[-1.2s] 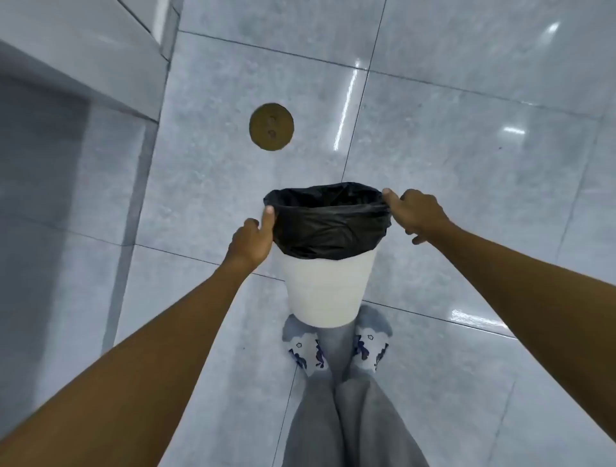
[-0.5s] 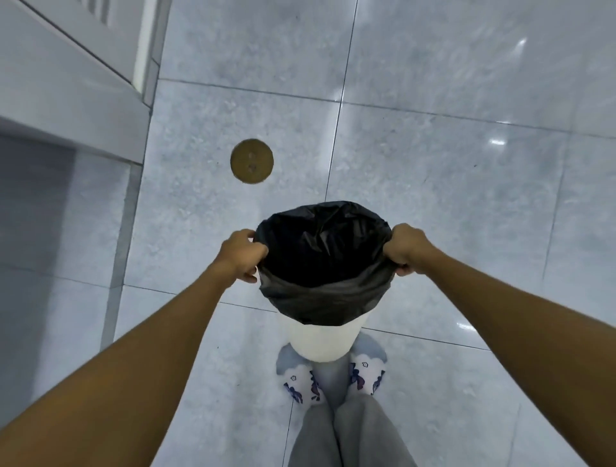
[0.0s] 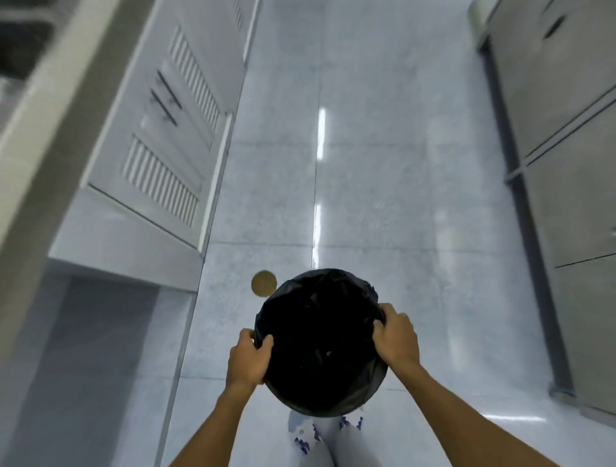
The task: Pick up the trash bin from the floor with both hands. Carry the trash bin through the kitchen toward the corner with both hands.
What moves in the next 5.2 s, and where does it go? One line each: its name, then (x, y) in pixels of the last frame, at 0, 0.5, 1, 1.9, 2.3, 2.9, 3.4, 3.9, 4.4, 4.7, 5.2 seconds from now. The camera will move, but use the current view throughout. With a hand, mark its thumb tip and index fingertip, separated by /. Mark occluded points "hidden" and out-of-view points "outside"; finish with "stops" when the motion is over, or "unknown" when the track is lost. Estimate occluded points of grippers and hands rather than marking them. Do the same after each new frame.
white trash bin with black liner: (321, 342) (368, 247) (451, 31) outside outside outside outside outside outside outside outside
left hand: (270, 336)/(263, 342) (272, 207)/(275, 212) outside outside outside outside outside outside outside outside outside
right hand: (379, 321)/(377, 312) (467, 202)/(475, 213) outside/(552, 5) outside outside outside outside outside outside outside outside

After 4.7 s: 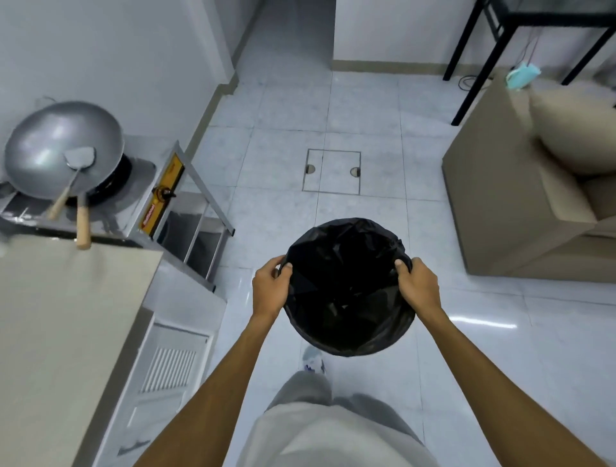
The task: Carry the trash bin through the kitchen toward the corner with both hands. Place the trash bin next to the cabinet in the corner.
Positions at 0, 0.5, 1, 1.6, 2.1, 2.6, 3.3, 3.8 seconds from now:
white trash bin with black liner: (347, 287) (339, 152) (293, 93) (234, 83) (231, 125) (234, 159) (229, 174) (228, 170)
left hand: (287, 259)/(289, 250) (292, 143)/(292, 142) (253, 102)/(251, 104) (210, 97)/(208, 103) (217, 139)/(216, 143) (224, 172)/(222, 175) (225, 183)/(218, 191) (232, 176)/(221, 185)
right hand: (398, 253)/(402, 267) (372, 124)/(376, 137) (304, 61)/(311, 70) (231, 59)/(239, 64) (228, 109)/(233, 110) (231, 143)/(235, 144) (230, 158)/(229, 157) (235, 159)/(232, 154)

